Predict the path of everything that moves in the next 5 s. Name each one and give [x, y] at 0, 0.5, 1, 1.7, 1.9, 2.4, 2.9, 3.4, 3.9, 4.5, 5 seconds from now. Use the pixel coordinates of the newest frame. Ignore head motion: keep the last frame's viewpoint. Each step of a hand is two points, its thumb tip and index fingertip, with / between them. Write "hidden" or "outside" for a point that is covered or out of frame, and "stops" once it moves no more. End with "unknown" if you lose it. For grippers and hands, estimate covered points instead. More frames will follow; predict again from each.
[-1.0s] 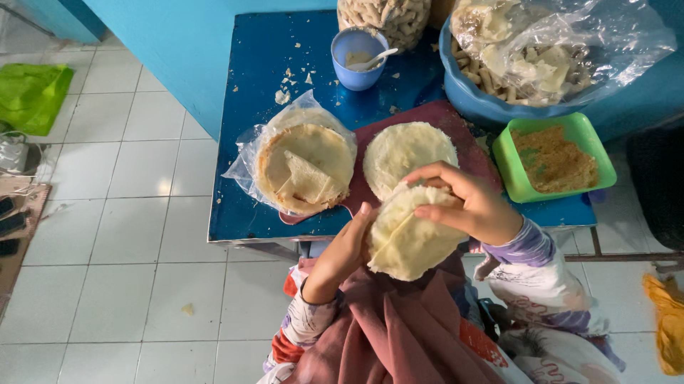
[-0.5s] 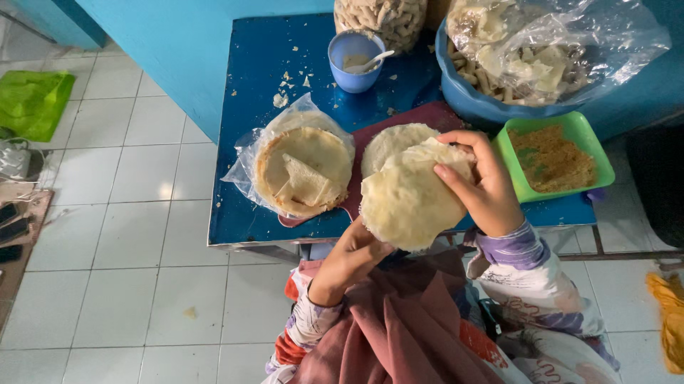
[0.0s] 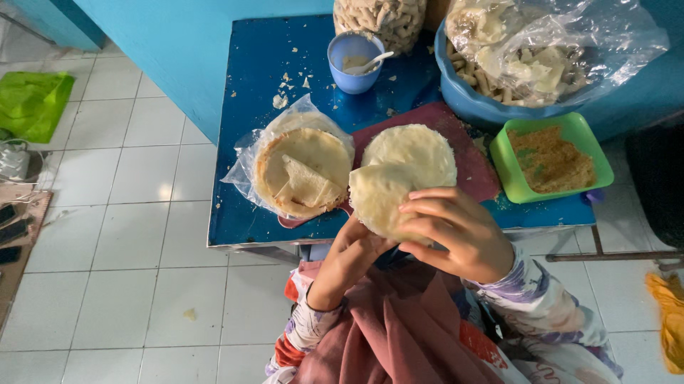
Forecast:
thin stack of round yellowish pastry wrappers: [387, 201] [386, 204] [382, 204] [373, 209] [374, 210] [373, 215] [372, 214] [383, 218] [377, 216] [358, 234] [315, 170]
single thin pale pastry wrapper: hidden hidden hidden hidden hidden [402, 203] [398, 199] [407, 192] [427, 186] [456, 178] [461, 192]
left hand: [371, 240]/[385, 201] [370, 227]/[383, 199] [393, 236]/[386, 209] [376, 224]/[372, 201] [378, 225]/[373, 204] [386, 225]/[381, 209] [383, 223]/[373, 202] [373, 223]/[357, 193] [364, 227]/[352, 202] [348, 225]/[346, 190] [301, 189]/[271, 157]
right hand: [405, 242]/[406, 222] [416, 223]/[409, 212] [387, 237]/[397, 212] [399, 217]/[402, 208] [389, 228]/[399, 209] [422, 205]/[428, 193] [410, 213]/[410, 196] [427, 183]/[412, 177] [398, 186]/[398, 174] [471, 140]/[478, 139] [457, 156]/[457, 155]

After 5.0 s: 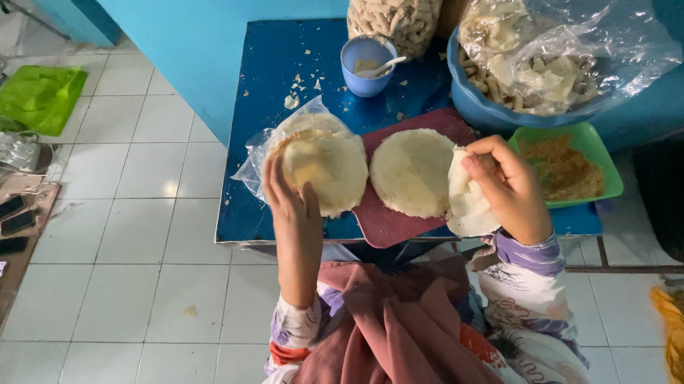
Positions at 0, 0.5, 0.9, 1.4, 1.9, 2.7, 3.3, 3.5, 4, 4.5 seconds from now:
single thin pale pastry wrapper: [468, 198] [439, 224] [432, 220] [399, 237] [405, 233] [407, 257] [405, 245] [418, 244] [422, 237] [456, 137]
left hand: [309, 189]/[282, 157] [397, 222]/[391, 210] [387, 221]/[388, 208] [390, 230]/[395, 220] [399, 239]/[403, 214] [396, 241]/[399, 231] [399, 239]/[407, 228] [406, 240]/[415, 228] [393, 233]/[402, 216] [402, 165]/[406, 154]
right hand: [466, 163]/[466, 161] [439, 193]/[438, 192] [444, 191]/[441, 188] [436, 222]/[427, 213] [409, 239]/[414, 225] [412, 240]/[406, 224] [484, 217]/[493, 209] [497, 189]/[500, 168] [442, 248]/[440, 235] [482, 155]/[480, 140]

